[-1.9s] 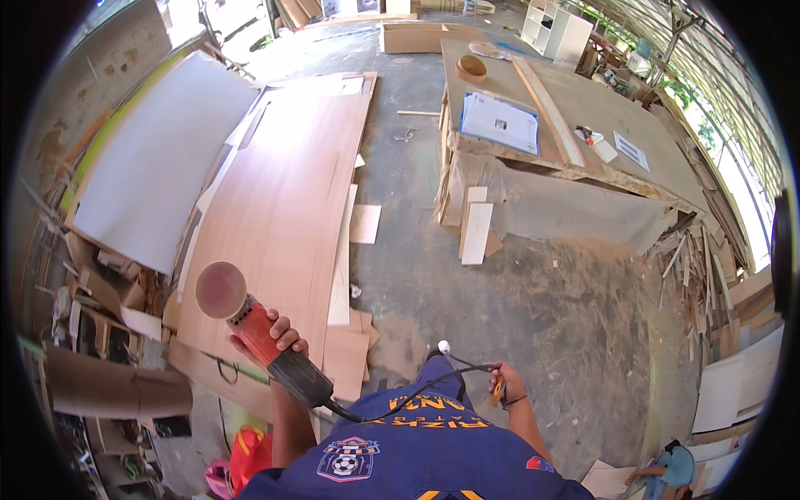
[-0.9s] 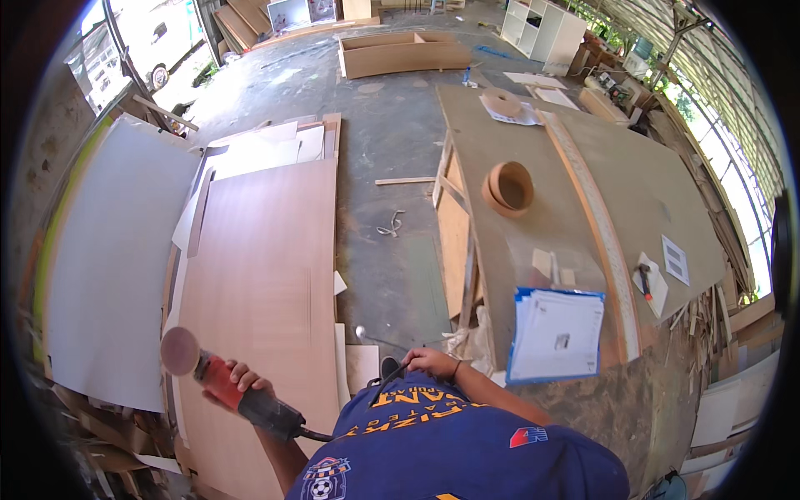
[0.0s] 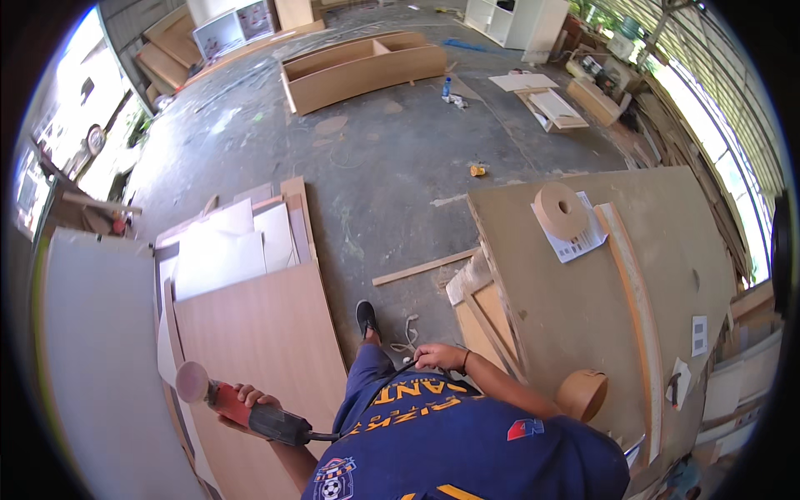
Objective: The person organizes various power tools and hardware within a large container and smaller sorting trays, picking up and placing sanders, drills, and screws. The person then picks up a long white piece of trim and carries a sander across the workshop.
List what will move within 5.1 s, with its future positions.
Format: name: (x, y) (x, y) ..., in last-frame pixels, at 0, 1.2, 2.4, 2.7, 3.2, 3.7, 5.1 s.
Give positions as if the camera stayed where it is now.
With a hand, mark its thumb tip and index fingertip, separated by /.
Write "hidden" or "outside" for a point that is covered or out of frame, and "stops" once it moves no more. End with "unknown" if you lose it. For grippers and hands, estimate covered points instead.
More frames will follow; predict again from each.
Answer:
red and black angle grinder with sanding pad: (242, 410) (300, 101) (394, 35) (414, 32) (436, 30) (457, 29) (428, 6)
round sandpaper disc: hidden (426, 89) (458, 6) hidden hidden hidden hidden
left hand: (221, 418)/(233, 389) (287, 94)/(303, 89) (388, 28)/(396, 32) (407, 25)/(414, 29) (432, 25)/(433, 25) (454, 24)/(456, 25) (434, 2)/(434, 1)
right hand: (415, 365)/(413, 364) (408, 84)/(412, 90) (452, 7)/(456, 10) outside/(461, 2) outside/(470, 0) (492, 2)/(492, 5) outside

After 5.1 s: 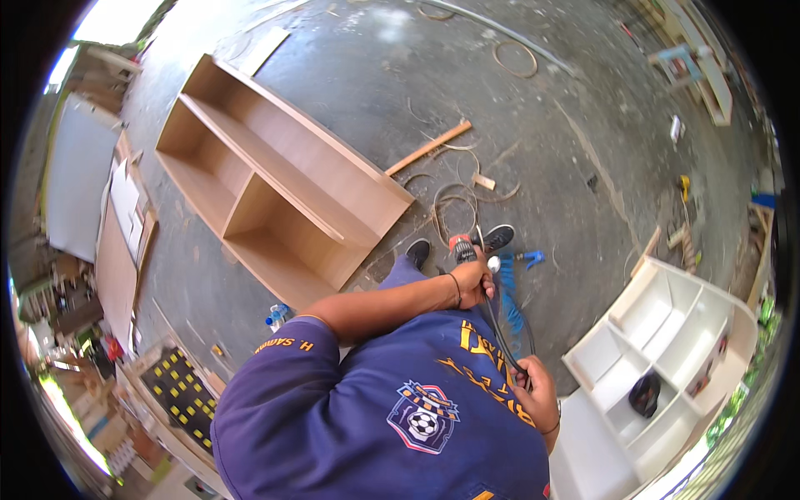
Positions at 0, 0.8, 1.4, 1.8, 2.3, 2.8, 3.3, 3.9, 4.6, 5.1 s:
red and black angle grinder with sanding pad: (464, 250) (513, 141) (527, 125) (515, 111) (499, 111) (507, 112) (521, 119) (525, 127) stops
round sandpaper disc: hidden hidden hidden hidden hidden hidden (607, 32) (612, 56) (606, 87) (634, 115)
left hand: (495, 271)/(485, 272) (569, 121)/(565, 124) (584, 92)/(581, 91) (567, 82)/(567, 83) (550, 76)/(551, 76) (562, 81)/(563, 80) (596, 114)/(598, 111) (615, 122)/(617, 120) (622, 137)/(619, 132) (644, 104)/(633, 113)
right hand: (510, 388)/(515, 371) (641, 241)/(630, 230) (617, 111)/(604, 110) (598, 86)/(584, 84) (593, 60)/(582, 65) (597, 39)/(586, 50) (595, 37)/(596, 53) (595, 59)/(607, 64) (601, 104)/(607, 102) (625, 122)/(625, 122)

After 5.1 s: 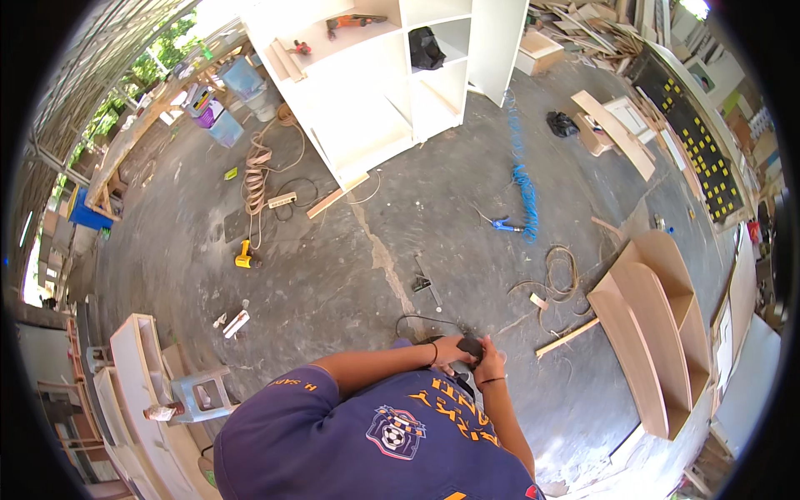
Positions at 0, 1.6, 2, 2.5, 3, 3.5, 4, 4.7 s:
long white trim strip in plastic wrap: (548, 483) (548, 483) (470, 453) outside (479, 496) (457, 485) (398, 490) (410, 454)
round sandpaper disc: (470, 347) (408, 296) (431, 309) hidden hidden hidden hidden hidden
left hand: (476, 360)/(471, 350) (409, 296)/(418, 287) (431, 308)/(441, 305) (426, 320)/(436, 314) (419, 429)/(407, 427) (410, 451)/(416, 443) (390, 354)/(400, 348) (410, 339)/(419, 327)
right hand: (489, 337)/(474, 339) (396, 412)/(389, 414) (410, 401)/(405, 412) (384, 471)/(377, 470) (405, 419)/(399, 418) (387, 410)/(380, 406) (361, 457)/(355, 457) (380, 421)/(376, 422)

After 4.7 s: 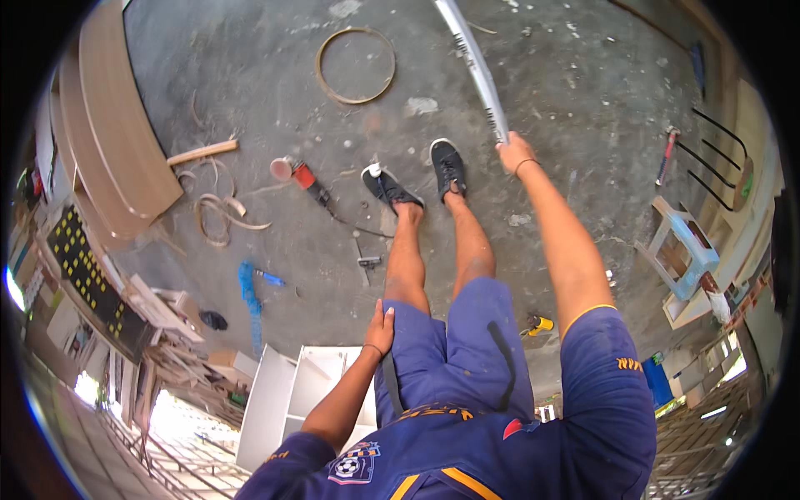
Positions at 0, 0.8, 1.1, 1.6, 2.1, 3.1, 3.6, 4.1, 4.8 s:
long white trim strip in plastic wrap: (469, 50) outside outside stops
green plastic tool: hidden hidden hidden (743, 174) (743, 174) (743, 174) (743, 174) (743, 174) (744, 191)
left hand: (388, 310)/(376, 300) (381, 309)/(370, 301) (374, 312)/(363, 302) (335, 272)/(326, 256) (399, 234)/(391, 212) (516, 280)/(513, 263) (652, 265)/(644, 252) (620, 247)/(606, 248) (712, 213)/(703, 215)
right hand: (494, 145)/(502, 141) (468, 154)/(480, 140) (467, 195)/(473, 182) (512, 287)/(515, 278) (453, 347)/(452, 342) (491, 363)/(491, 359) (622, 314)/(621, 312) (695, 202)/(691, 202) (725, 172)/(717, 172)

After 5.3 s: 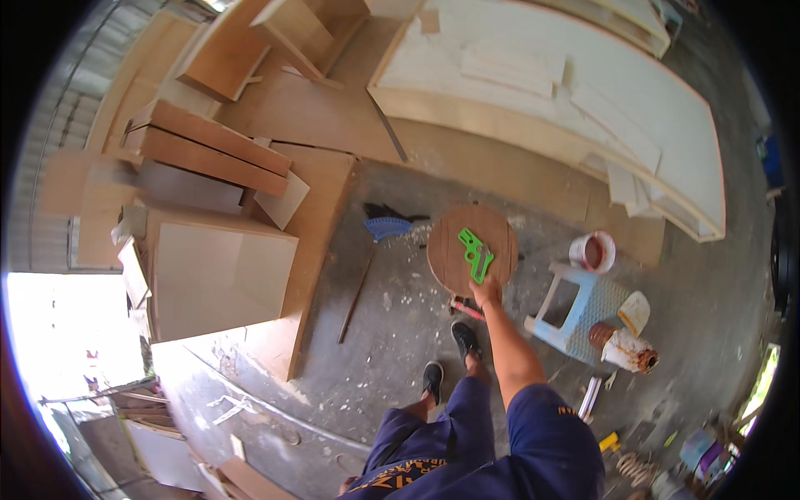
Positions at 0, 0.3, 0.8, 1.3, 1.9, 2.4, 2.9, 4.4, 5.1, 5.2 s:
left hand: (362, 467)/(360, 471) (365, 450)/(364, 453) (381, 419)/(380, 416) (407, 384)/(405, 384) (480, 420)/(478, 416) (537, 417)/(535, 411) (629, 398)/(623, 395) (746, 370)/(743, 370) unknown
right hand: (468, 281)/(483, 279) (499, 372)/(502, 374) (495, 447)/(497, 448) (480, 481)/(482, 480) (484, 492)/(481, 489) (547, 496)/(539, 495) (566, 494)/(555, 491) (681, 450)/(679, 450) (735, 425)/(733, 424) (730, 425)/(729, 424)

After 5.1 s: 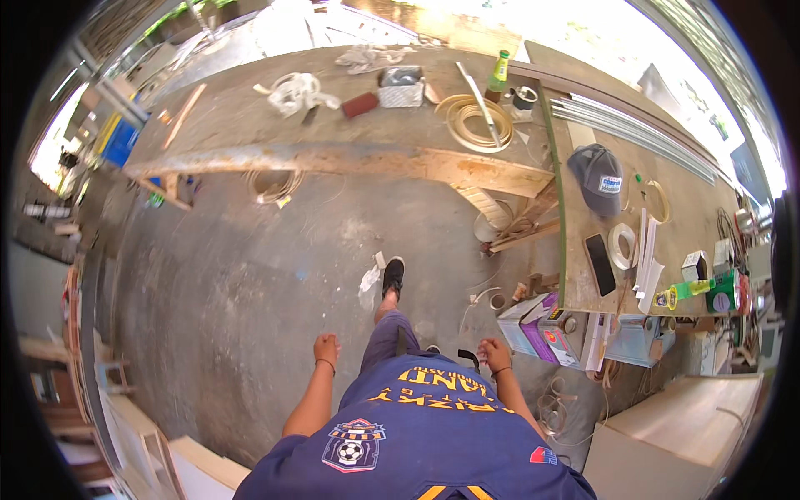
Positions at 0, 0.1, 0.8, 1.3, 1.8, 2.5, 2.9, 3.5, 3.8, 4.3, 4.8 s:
left hand: (332, 334)/(334, 336) (327, 291)/(328, 293) (320, 103)/(292, 104) (308, 104)/(295, 105) (393, 111)/(381, 92) (388, 110)/(378, 99) (412, 248)/(419, 218) (440, 313)/(433, 301) (471, 354)/(461, 347) (520, 385)/(507, 378) (535, 461)/(528, 449)
right hand: (482, 341)/(480, 340) (482, 348)/(480, 348) (473, 326)/(474, 329) (466, 311)/(466, 314) (465, 311)/(466, 317) (439, 348)/(438, 353) (420, 383)/(417, 383) (395, 441)/(395, 439) (437, 448)/(436, 445) (442, 469)/(441, 466) outside

